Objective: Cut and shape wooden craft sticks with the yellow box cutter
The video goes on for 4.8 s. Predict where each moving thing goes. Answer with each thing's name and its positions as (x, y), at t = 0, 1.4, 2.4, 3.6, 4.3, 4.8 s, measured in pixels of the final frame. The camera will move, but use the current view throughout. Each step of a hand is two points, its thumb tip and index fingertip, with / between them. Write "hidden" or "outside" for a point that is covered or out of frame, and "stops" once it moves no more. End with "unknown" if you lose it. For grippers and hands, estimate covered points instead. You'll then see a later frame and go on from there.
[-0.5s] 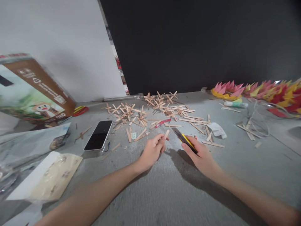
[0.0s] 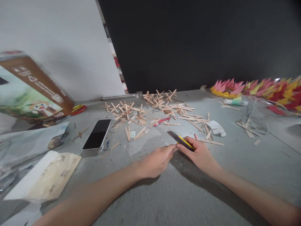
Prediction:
yellow and black box cutter: (182, 141) (190, 135) (189, 137) (191, 138) (184, 138) (190, 134)
wooden craft stick: (175, 146) (177, 147) (167, 134) (171, 135) (179, 157) (180, 158)
left hand: (175, 154)/(181, 152) (174, 148)/(176, 151) (167, 142)/(170, 149) (165, 141)/(170, 138) (179, 159)/(178, 160) (182, 164)/(183, 152)
right hand: (178, 144)/(184, 150) (184, 138)/(186, 141) (189, 137)/(186, 135) (186, 143)/(183, 139) (179, 142)/(185, 147) (186, 136)/(187, 136)

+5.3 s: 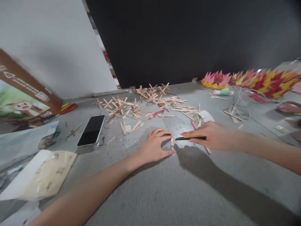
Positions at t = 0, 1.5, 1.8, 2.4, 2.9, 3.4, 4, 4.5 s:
yellow and black box cutter: hidden (180, 138) (176, 137) (176, 138) (176, 139) (183, 130) (187, 134) hidden
wooden craft stick: (172, 144) (172, 145) (172, 146) (172, 145) (172, 146) (172, 147) (163, 153) (169, 147)
left hand: (176, 153)/(175, 139) (176, 155)/(175, 139) (177, 155)/(176, 139) (176, 155)/(175, 139) (176, 155)/(175, 139) (177, 152)/(170, 143) (169, 144)/(172, 142) (173, 148)/(174, 141)

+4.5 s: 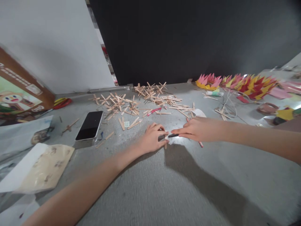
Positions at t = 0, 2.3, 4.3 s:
left hand: (170, 142)/(170, 136) (170, 150)/(170, 135) (169, 148)/(167, 135)

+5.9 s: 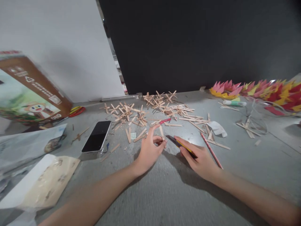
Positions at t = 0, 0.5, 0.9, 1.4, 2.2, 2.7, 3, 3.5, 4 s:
yellow and black box cutter: (183, 148) (181, 148) (180, 149) (180, 150) (181, 152) (181, 151) (181, 149) (181, 149) (179, 151)

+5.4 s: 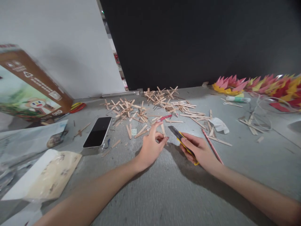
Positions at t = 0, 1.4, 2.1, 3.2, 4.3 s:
yellow and black box cutter: (183, 143) (187, 139) (181, 145) (177, 148) (180, 145)
left hand: (169, 137)/(163, 124) (174, 141)/(167, 124) (165, 136)/(163, 136) (164, 136)/(163, 133) (166, 136)/(164, 132)
right hand: (181, 139)/(177, 141) (184, 141)/(184, 136) (180, 147)/(173, 137) (179, 153)/(172, 138) (178, 149)/(172, 139)

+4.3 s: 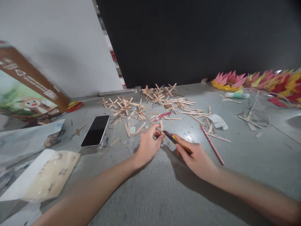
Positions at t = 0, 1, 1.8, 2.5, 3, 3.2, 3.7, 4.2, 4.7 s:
yellow and black box cutter: (178, 143) (177, 138) (182, 136) (181, 138) (181, 139) (180, 139) (180, 138) (180, 140) (179, 143)
right hand: (177, 146)/(171, 137) (177, 141)/(171, 135) (181, 137)/(176, 133) (179, 141)/(173, 132) (179, 141)/(173, 132) (179, 141)/(173, 133) (179, 140)/(172, 132) (178, 143)/(173, 132) (178, 146)/(171, 134)

